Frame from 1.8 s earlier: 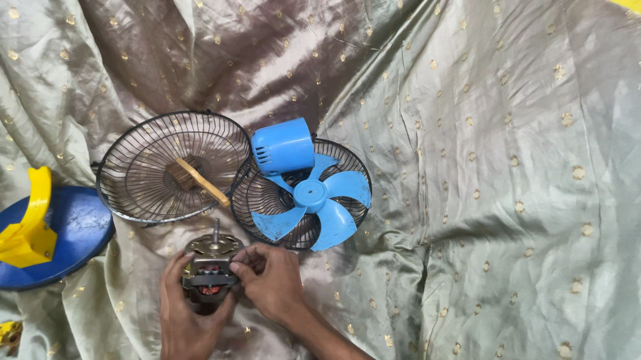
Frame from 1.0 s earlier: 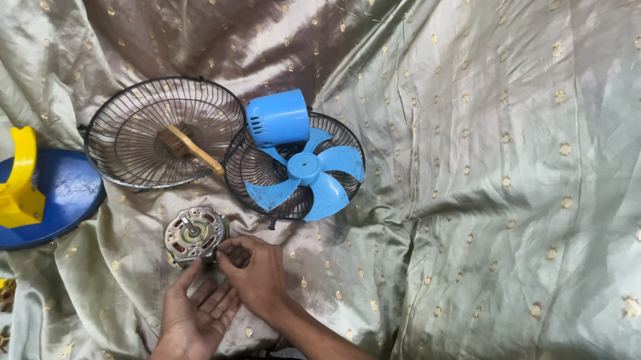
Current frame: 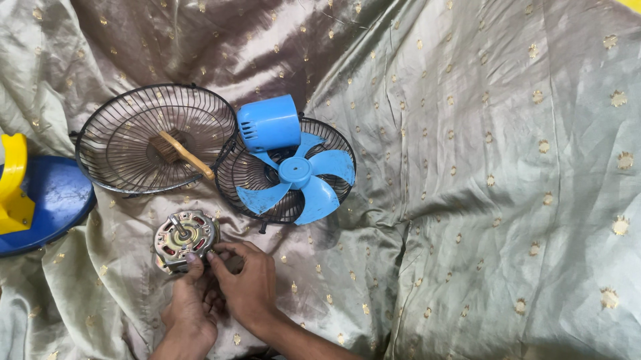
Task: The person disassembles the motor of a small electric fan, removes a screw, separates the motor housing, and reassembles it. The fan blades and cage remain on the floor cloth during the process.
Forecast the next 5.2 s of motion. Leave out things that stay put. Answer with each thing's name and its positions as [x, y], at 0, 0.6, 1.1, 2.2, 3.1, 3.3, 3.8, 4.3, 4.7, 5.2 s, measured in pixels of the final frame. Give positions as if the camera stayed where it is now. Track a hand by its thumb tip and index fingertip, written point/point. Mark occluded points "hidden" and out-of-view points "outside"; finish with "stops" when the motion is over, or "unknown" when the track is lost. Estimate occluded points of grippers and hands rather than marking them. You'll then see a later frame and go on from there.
left hand: [194, 256]/[211, 267] [195, 254]/[207, 263] [188, 244]/[210, 252] [183, 252]/[207, 261] [183, 253]/[201, 257] [183, 253]/[202, 262] [185, 249]/[205, 262] [186, 253]/[201, 267] [195, 259]/[204, 272] [188, 250]/[202, 264]
right hand: [211, 256]/[218, 249] [209, 268]/[215, 244] [204, 275]/[213, 244] [208, 267]/[227, 241] [197, 286]/[202, 259] [198, 281]/[205, 263] [200, 282]/[206, 278] [212, 264]/[225, 242] [236, 247]/[225, 231] [224, 285]/[231, 264]

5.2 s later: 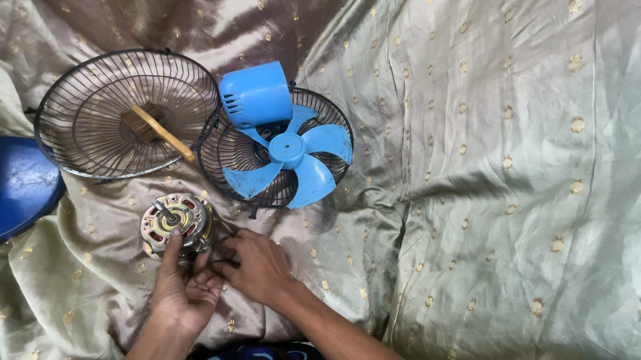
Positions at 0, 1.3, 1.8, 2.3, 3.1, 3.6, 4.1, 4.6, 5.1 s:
right hand: [218, 270]/[224, 248] [206, 232]/[204, 221] [202, 236]/[202, 227] stops

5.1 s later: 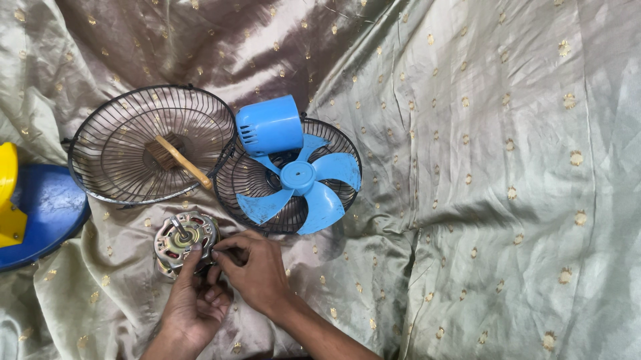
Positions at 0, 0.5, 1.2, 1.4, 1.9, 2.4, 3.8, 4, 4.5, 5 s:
right hand: [216, 257]/[217, 248] [216, 255]/[217, 239] [225, 250]/[223, 233] [247, 252]/[244, 239] [240, 255]/[238, 250] [225, 242]/[227, 240] [215, 258]/[221, 248] [217, 259]/[219, 249] [217, 257]/[222, 242] [214, 260]/[220, 251]

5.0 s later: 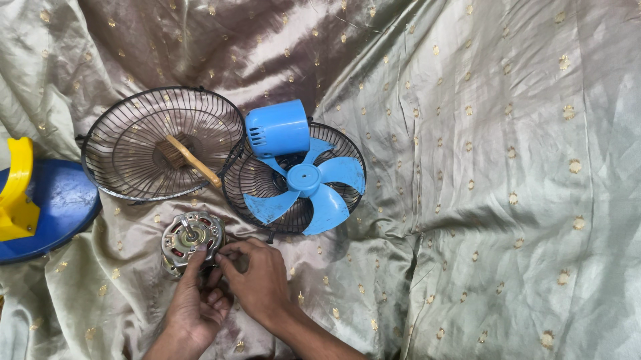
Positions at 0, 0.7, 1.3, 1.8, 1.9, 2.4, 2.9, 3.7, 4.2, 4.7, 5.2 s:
right hand: [219, 260]/[224, 252] [217, 254]/[222, 250] [216, 262]/[224, 249] [212, 286]/[222, 248] [208, 292]/[215, 253] [209, 290]/[218, 254] [258, 265]/[255, 252] [223, 253]/[225, 248] [228, 260]/[218, 252] [220, 257]/[222, 240] [227, 248]/[221, 216]

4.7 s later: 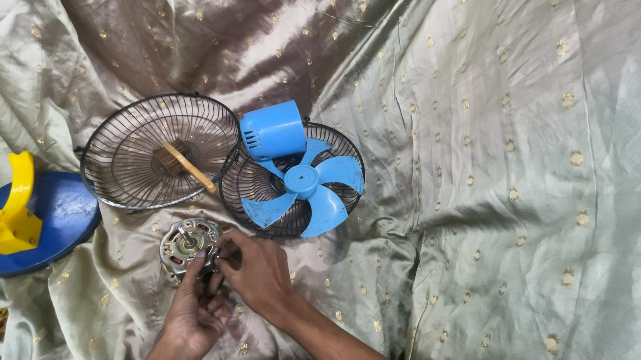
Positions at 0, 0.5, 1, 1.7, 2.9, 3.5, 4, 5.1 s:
right hand: [219, 262]/[221, 245] [226, 253]/[218, 222] [222, 259]/[218, 227] [219, 260]/[232, 229] [207, 297]/[219, 248] [214, 303]/[230, 259] [208, 315]/[204, 284] [212, 314]/[207, 297]

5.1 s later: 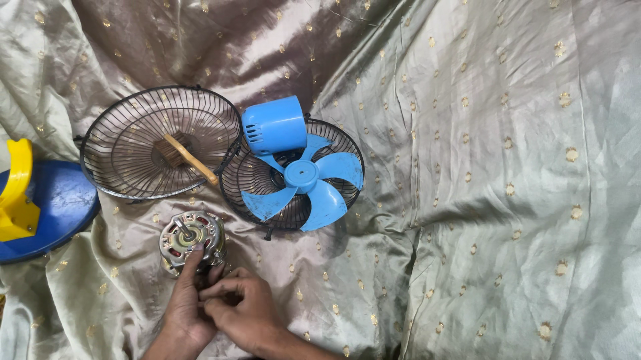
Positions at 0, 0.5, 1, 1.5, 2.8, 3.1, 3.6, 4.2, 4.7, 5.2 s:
round metal fan motor: [191, 244] [192, 244] [194, 245] [196, 245] [196, 246] [199, 249] [195, 251] [195, 249] [216, 233] [216, 233]
left hand: [196, 251]/[212, 266] [198, 252]/[209, 263] [200, 250]/[213, 261] [204, 247]/[220, 266] [202, 254]/[217, 268] [207, 252]/[222, 256] [203, 257]/[223, 271] [197, 249]/[211, 267] [179, 292]/[198, 286] [54, 322]/[42, 315]
right hand: [209, 307]/[205, 290] [215, 296]/[223, 257] [212, 305]/[219, 258] [216, 314]/[207, 274] [217, 304]/[222, 258] [223, 298]/[230, 240] [217, 301]/[217, 265] [226, 300]/[220, 263] [196, 262]/[182, 245] [65, 309]/[69, 300]

